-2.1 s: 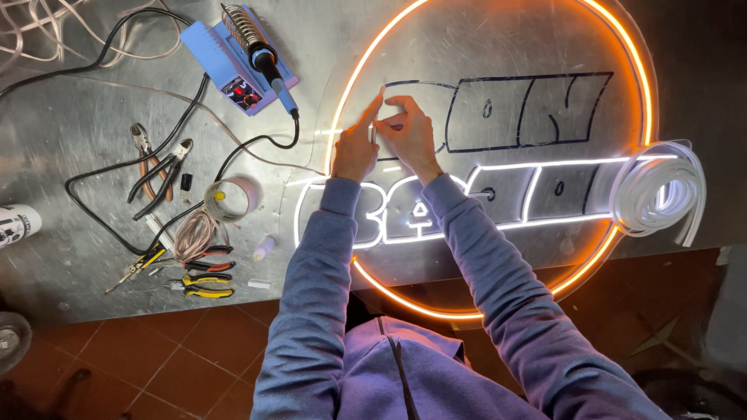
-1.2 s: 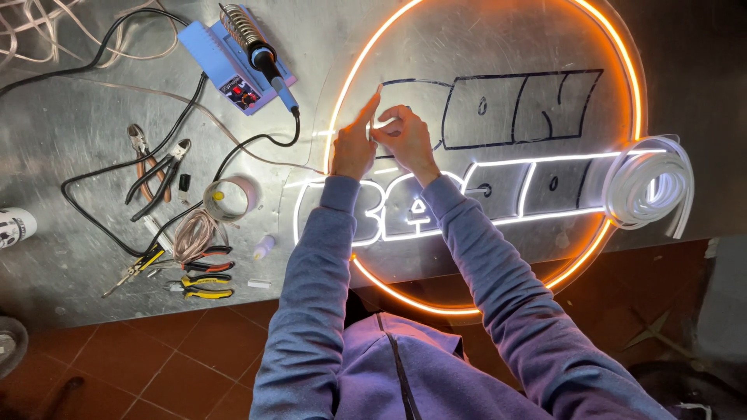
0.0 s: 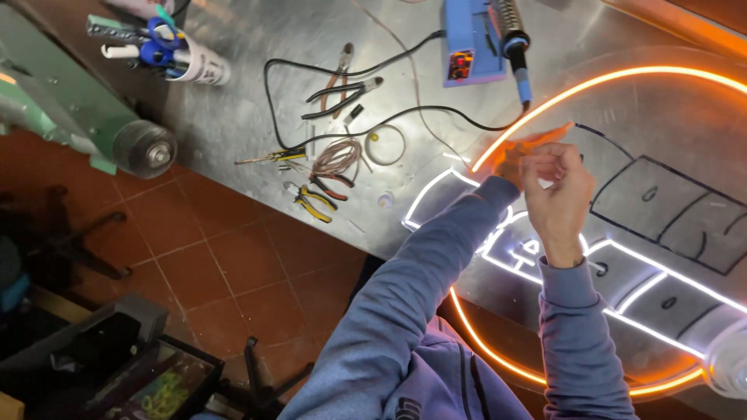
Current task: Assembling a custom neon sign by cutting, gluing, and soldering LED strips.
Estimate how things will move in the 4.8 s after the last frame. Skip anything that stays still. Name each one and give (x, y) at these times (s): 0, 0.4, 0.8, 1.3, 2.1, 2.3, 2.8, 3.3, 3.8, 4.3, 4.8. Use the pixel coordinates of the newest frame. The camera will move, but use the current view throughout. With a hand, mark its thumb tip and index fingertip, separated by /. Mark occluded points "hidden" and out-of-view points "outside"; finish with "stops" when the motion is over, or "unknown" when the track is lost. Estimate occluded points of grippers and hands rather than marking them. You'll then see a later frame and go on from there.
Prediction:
orange and black needle-nose pliers: (328, 183) (328, 183) (332, 189) (321, 174) (635, 145) (603, 134) (584, 135) (587, 133) (602, 145) stops
black-handled cutters: (345, 94) (345, 94) (345, 94) (345, 94) (345, 94) (345, 94) (345, 94) (345, 94) (345, 94) (343, 107) (450, 144)
short orange LED strip segment: hidden hidden hidden hidden (571, 151) (571, 153) (577, 156) (565, 148) (559, 146) (551, 152) (558, 155)
left hand: (544, 143)/(564, 141) (522, 159)/(559, 133) (536, 149)/(569, 131) (533, 163)/(573, 134) (556, 166)/(594, 131) (556, 169)/(592, 134) (566, 172)/(601, 134) (546, 165)/(572, 131) (537, 179)/(552, 141) (534, 181)/(542, 143) (543, 181)/(548, 146)
right hand: (526, 162)/(536, 154) (314, 190)/(312, 189) (298, 187)/(303, 185) (313, 195)/(316, 177) (662, 173)/(675, 138) (639, 159)/(648, 131) (614, 155)/(627, 129) (594, 160)/(616, 125) (383, 180)/(383, 163) (337, 110)/(333, 87) (450, 154)/(459, 122)

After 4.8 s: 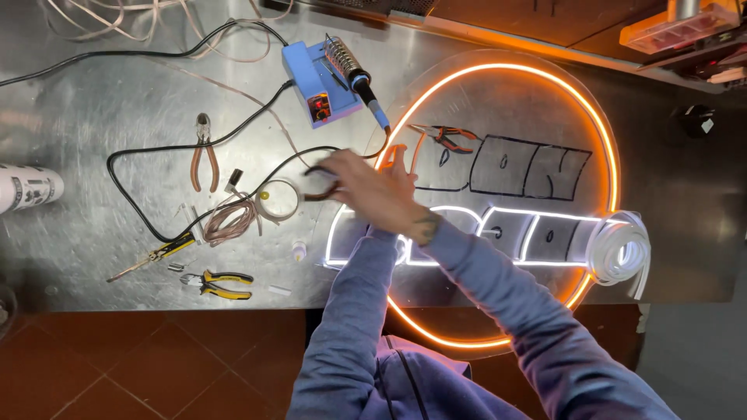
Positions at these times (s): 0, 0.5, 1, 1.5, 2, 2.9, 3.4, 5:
black-handled cutters: (327, 181) (441, 166) (434, 164) (434, 166) (437, 166) (434, 166) stops
yellow-handled pliers: (218, 283) (218, 283) (218, 283) (218, 283) (218, 283) (218, 283) (218, 283) (199, 290)
short orange LED strip segment: (417, 154) (422, 149) (438, 154) (444, 154) (438, 153) (441, 152) (441, 152) (399, 158)
left hand: (417, 179)/(406, 150) (418, 177)/(410, 173) (430, 180)/(412, 167) (440, 180)/(422, 156) (434, 180)/(427, 168) (436, 180)/(431, 167) (431, 187)/(415, 159) (386, 193)/(389, 183)
right hand: (327, 193)/(322, 163) (460, 185)/(467, 161) (458, 182)/(458, 159) (453, 183)/(450, 164) (450, 181)/(447, 169) (443, 181)/(445, 170) (445, 180)/(444, 171) (200, 296)/(190, 282)

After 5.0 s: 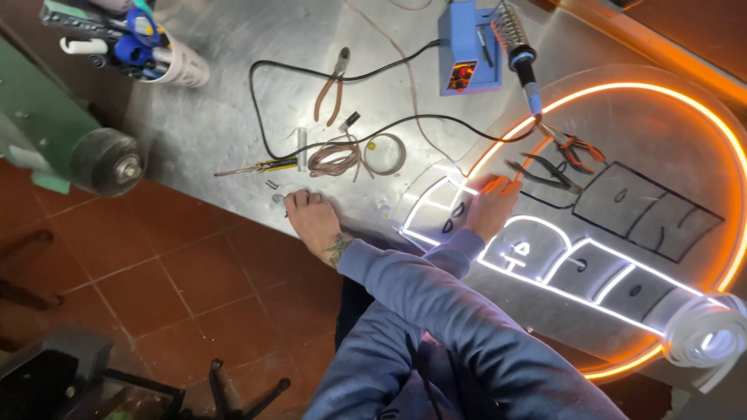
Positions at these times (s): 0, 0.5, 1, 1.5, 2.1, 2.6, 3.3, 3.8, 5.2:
yellow-handled pliers: (287, 205) (344, 239) (548, 193) (535, 184) (529, 188) (524, 188) (520, 188) (524, 188) (533, 192)
short orange LED strip segment: (529, 160) (525, 159) (532, 154) (539, 156) (544, 160) (552, 163) (554, 164) (560, 163) (565, 167)
left hand: (498, 188)/(506, 180) (509, 196)/(508, 193) (510, 195)/(516, 191) (512, 222)/(518, 199) (517, 229)/(520, 204) (522, 232)/(525, 205) (521, 236)/(529, 205) (530, 232)/(531, 202) (535, 234)/(538, 204)
right hand: (297, 210)/(295, 195) (342, 263)/(338, 216) (552, 203)/(574, 177) (538, 190)/(557, 173) (528, 200)/(550, 186) (545, 201)/(553, 188) (538, 199)/(553, 197) (544, 199)/(556, 197) (542, 205)/(561, 201)

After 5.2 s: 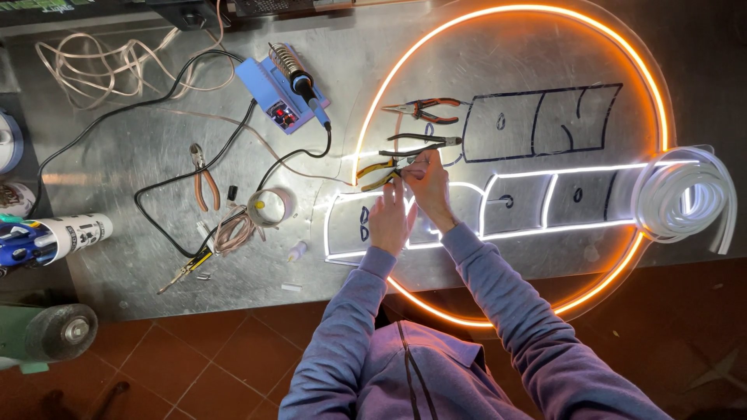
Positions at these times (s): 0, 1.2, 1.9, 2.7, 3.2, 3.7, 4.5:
yellow-handled pliers: (386, 171) (370, 173) stops
coil of white LED neon strip: (684, 198) (684, 198) (684, 198) (675, 209) (734, 267) (667, 267) (635, 235)
left hand: (415, 203)/(396, 179) (343, 302)/(337, 318) (408, 294)/(399, 302) (475, 329)/(469, 336) (461, 346)/(458, 354) (439, 338)/(426, 315) (277, 310)/(275, 307)
right hand: (403, 176)/(417, 163) (415, 252)/(416, 242) (577, 290)/(580, 287) outside outside (422, 305)/(408, 281) (417, 286)/(414, 265)

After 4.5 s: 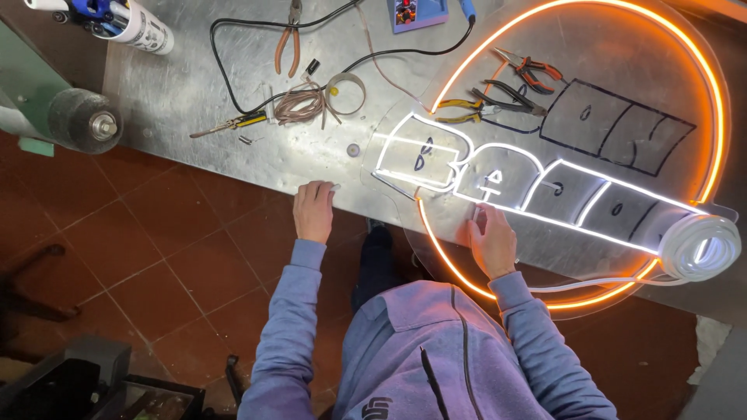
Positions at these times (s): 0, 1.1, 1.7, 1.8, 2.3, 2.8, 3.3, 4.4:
blue-handled soldering iron: (467, 8) (467, 8) (467, 8) (467, 8) (467, 8) (467, 8) (467, 8) (522, 20)
coil of white LED neon strip: (700, 247) (691, 241) (690, 239) (689, 239) (695, 235) (682, 239) (698, 236) (694, 231)
clear tube of solder wire: (267, 103) (267, 103) (267, 103) (271, 94) (264, 75) (218, 69) (221, 59) (221, 59)
small white LED strip piece: (334, 187) (375, 199) (378, 192) stops
left hand: (333, 189)/(332, 186) (368, 199)/(367, 196) (300, 134)/(297, 130) (281, 97)/(274, 94) (274, 69)/(267, 67) (202, 55)/(188, 40) (251, 136)/(251, 128) (214, 129)/(215, 126)
right hand: (471, 225)/(477, 205) (420, 211)/(421, 199) (429, 150)/(426, 145) (427, 146)/(424, 140) (423, 157)/(424, 152) (416, 167)/(414, 161) (421, 154)/(421, 148) (510, 28)/(517, 24)

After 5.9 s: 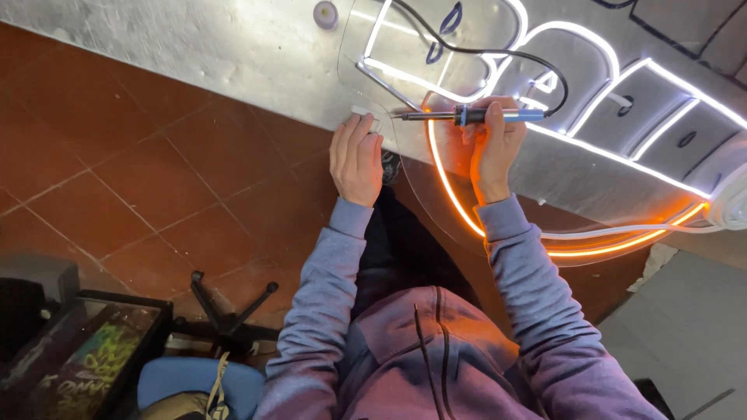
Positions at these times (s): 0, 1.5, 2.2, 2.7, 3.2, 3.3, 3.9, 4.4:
blue-handled soldering iron: (473, 115) (461, 123) (461, 123) (460, 122) (467, 123) (465, 125) stops
right hand: (500, 100)/(480, 103) (475, 112)/(461, 113) stops

